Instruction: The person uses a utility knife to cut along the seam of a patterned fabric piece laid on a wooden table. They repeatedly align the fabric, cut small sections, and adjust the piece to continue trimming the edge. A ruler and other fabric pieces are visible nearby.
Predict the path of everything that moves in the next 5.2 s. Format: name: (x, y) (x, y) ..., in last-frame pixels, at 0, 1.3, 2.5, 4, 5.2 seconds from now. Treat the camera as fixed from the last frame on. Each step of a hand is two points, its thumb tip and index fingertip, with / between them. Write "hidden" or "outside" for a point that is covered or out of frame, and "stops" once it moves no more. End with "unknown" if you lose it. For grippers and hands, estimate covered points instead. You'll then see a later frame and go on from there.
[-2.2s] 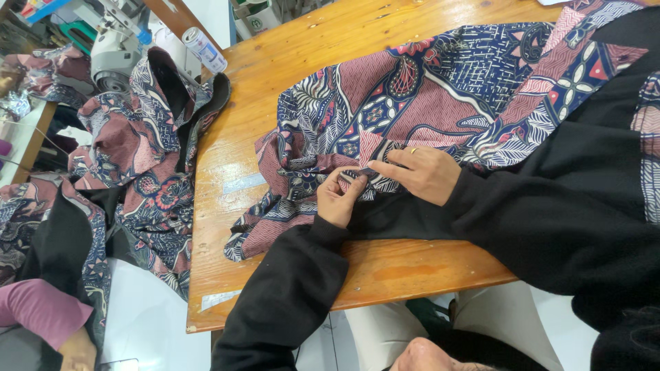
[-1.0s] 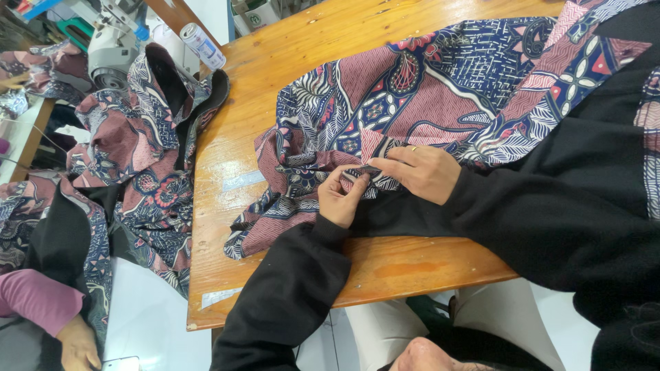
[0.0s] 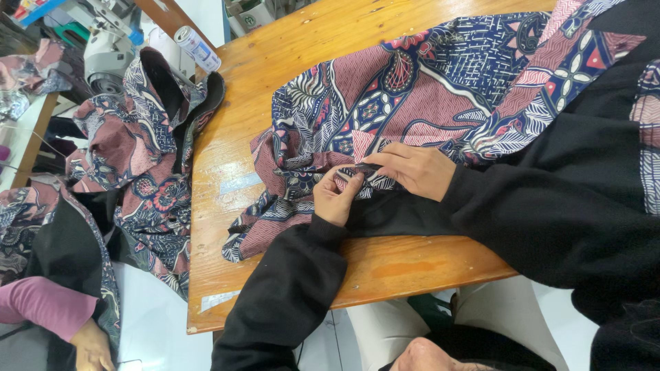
pink and navy batik shirt with black lining: (449, 128) (440, 122) (403, 146) (402, 143) (400, 149)
black thread snips: (371, 167) (406, 140) (505, 118) (531, 105) (519, 132)
left hand: (359, 176)/(358, 168) (347, 173)/(342, 167) (250, 170)/(254, 177) (253, 185)/(236, 206) (248, 183)/(242, 180)
right hand: (380, 176)/(367, 157) (401, 149)/(398, 122) (490, 126)/(494, 124) (509, 100)/(511, 105) (506, 118)/(514, 102)

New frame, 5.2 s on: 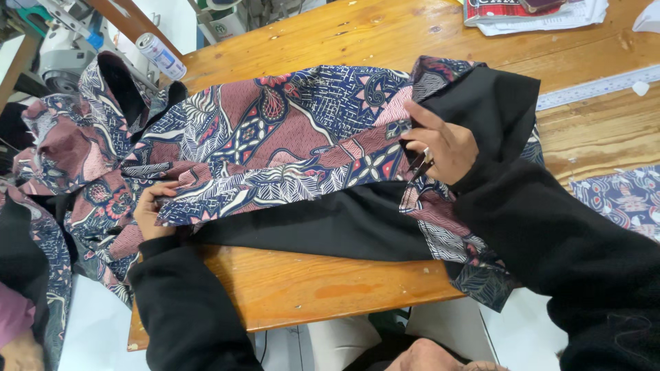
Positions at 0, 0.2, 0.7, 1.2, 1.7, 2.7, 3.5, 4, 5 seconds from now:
pink and navy batik shirt with black lining: (320, 170) (322, 167) (325, 164) (326, 165) (307, 185) (275, 201) stops
black thread snips: (419, 164) (415, 151) (434, 123) (438, 122) (423, 146) (384, 207) (392, 210) (397, 215) (413, 216)
left hand: (178, 195)/(171, 193) (188, 197)/(187, 193) (163, 186)/(172, 185) (161, 188)/(168, 186) (272, 154)/(240, 129) (357, 184)/(361, 184) (363, 189)/(366, 183) (366, 189)/(365, 188) (372, 189)/(371, 188)
right hand: (410, 148)/(410, 134) (420, 142)/(397, 123) (414, 123)/(417, 120) (417, 120)/(418, 118) (381, 155)/(380, 157) (382, 181)/(377, 172) (387, 183)/(384, 175) (393, 181)/(385, 174) (407, 177)/(403, 177)

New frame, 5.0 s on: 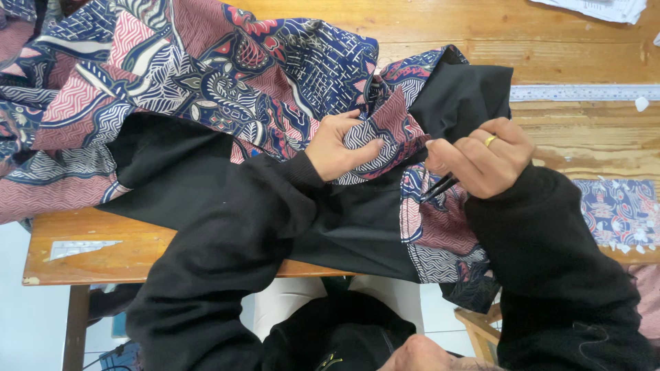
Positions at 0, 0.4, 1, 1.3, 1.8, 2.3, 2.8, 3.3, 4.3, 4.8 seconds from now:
pink and navy batik shirt with black lining: (268, 139) (268, 140) (264, 139) (265, 140) (267, 139) (263, 138) (261, 131) (273, 137) outside outside
black thread snips: (439, 188) (454, 186) (449, 157) (447, 143) (444, 119) (553, 95) (533, 69) (612, 54) hidden hidden
left hand: (381, 145)/(378, 142) (382, 143)/(382, 138) (372, 140)/(378, 134) (375, 145)/(376, 143) (375, 145)/(378, 143) (375, 138)/(379, 144) (373, 126)/(378, 130) (382, 125)/(384, 124) (484, 367)/(509, 363) (569, 277)/(586, 287)
right hand: (435, 141)/(435, 140) (435, 137)/(439, 133) (428, 145)/(416, 125) (428, 145)/(418, 132) (437, 129)/(440, 107) (509, 83)/(511, 91) (518, 57)/(519, 56) (429, 151)/(432, 111) outside outside

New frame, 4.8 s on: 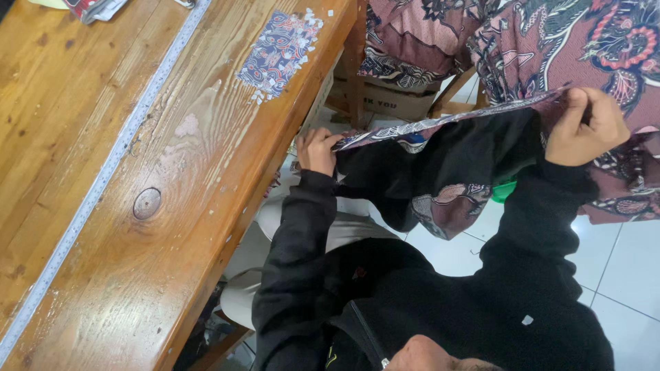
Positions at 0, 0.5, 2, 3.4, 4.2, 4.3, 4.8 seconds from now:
pink and navy batik shirt with black lining: (433, 165) (404, 215) (344, 191) (184, 258) (170, 283) (167, 288) (172, 290)
left hand: (331, 145)/(341, 139) (326, 159)/(332, 154) (278, 230)/(290, 213) outside outside outside outside
right hand: (579, 105)/(574, 104) (454, 282)/(441, 289) (365, 210)/(365, 193) unknown

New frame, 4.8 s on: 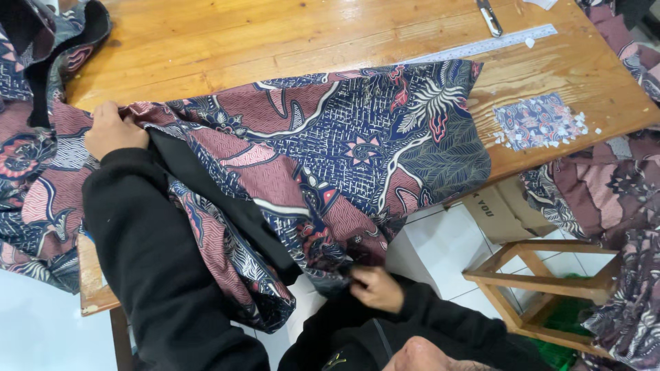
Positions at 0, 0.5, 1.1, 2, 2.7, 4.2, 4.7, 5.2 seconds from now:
pink and navy batik shirt with black lining: (299, 191) (323, 178) (298, 172) (284, 180) (285, 183) (289, 175) (289, 178) (281, 176)
left hand: (130, 119)/(121, 115) (133, 133)/(122, 128) (120, 132)/(100, 122) (347, 109)/(337, 74) (346, 107)/(334, 81) (347, 99)/(334, 66) (326, 86)/(323, 83) (322, 94)/(318, 89)
right hand: (358, 286)/(356, 276) (509, 82)/(509, 71) (382, 88)/(377, 84) (379, 77)/(378, 38) (365, 88)/(365, 78) (486, 27)/(492, 10) (447, 69)/(447, 58) (461, 90)/(457, 86)

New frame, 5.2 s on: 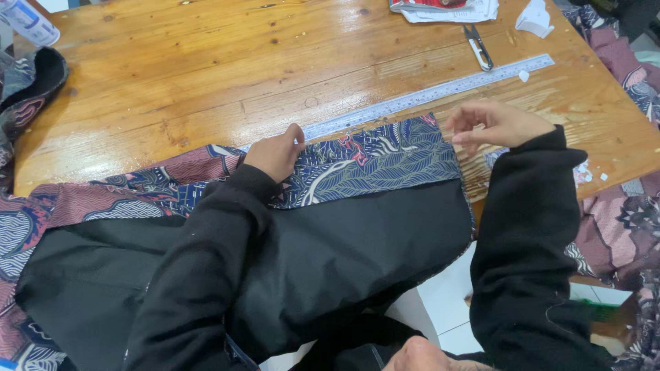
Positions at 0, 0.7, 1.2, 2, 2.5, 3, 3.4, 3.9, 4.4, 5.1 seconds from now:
black thread snips: (478, 48) (478, 48) (478, 48) (349, 116) (350, 117) (351, 116) (402, 87) (411, 107) (411, 107) hidden
left hand: (302, 146)/(298, 141) (302, 134)/(293, 110) (323, 126)/(315, 123) (330, 137)/(321, 134) (331, 138)/(322, 136) (331, 140)/(322, 138) (314, 121)/(324, 124) (323, 130)/(325, 120) (325, 138)/(329, 147) (314, 171)/(298, 137)
right hand: (454, 142)/(450, 135) (351, 125)/(352, 123) (459, 66)/(476, 39) (356, 127)/(349, 105) (355, 125)/(356, 110) (356, 124)/(357, 110) (391, 86)/(398, 88) (347, 160)/(350, 153) (344, 146)/(350, 135) (438, 77)/(449, 73)

